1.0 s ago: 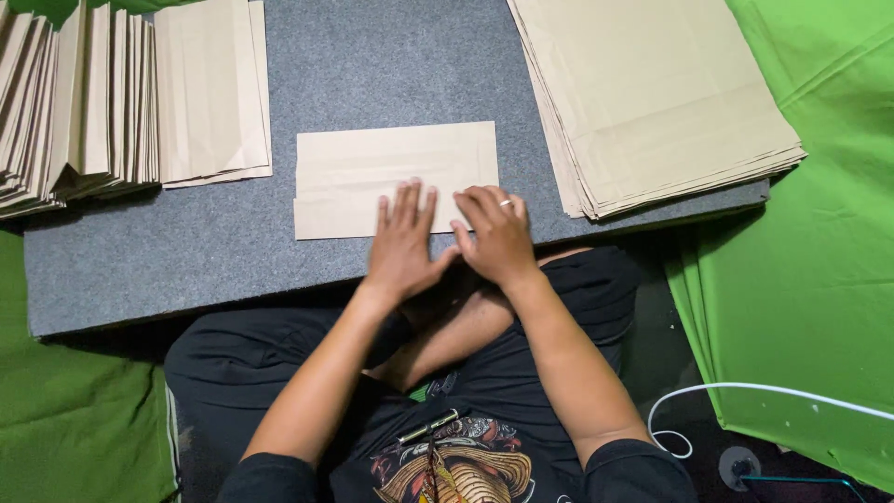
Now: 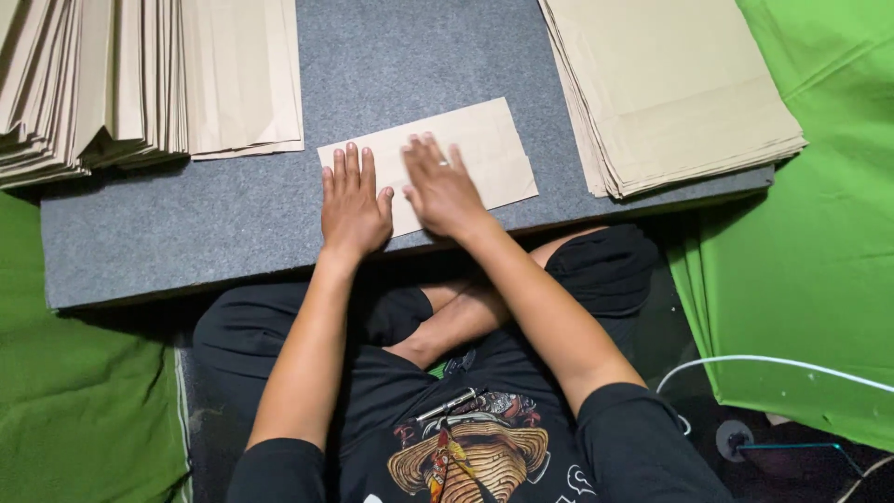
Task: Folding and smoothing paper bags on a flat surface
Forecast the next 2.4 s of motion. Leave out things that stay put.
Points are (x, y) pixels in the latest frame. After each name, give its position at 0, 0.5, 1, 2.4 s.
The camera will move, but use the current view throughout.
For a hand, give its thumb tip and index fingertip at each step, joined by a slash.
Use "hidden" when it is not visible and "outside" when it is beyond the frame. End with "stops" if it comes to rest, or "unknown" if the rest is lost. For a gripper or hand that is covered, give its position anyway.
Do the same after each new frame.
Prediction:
right hand: (401, 190)/(402, 148) (417, 173)/(433, 127) (468, 156)/(488, 110) (383, 189)/(389, 147)

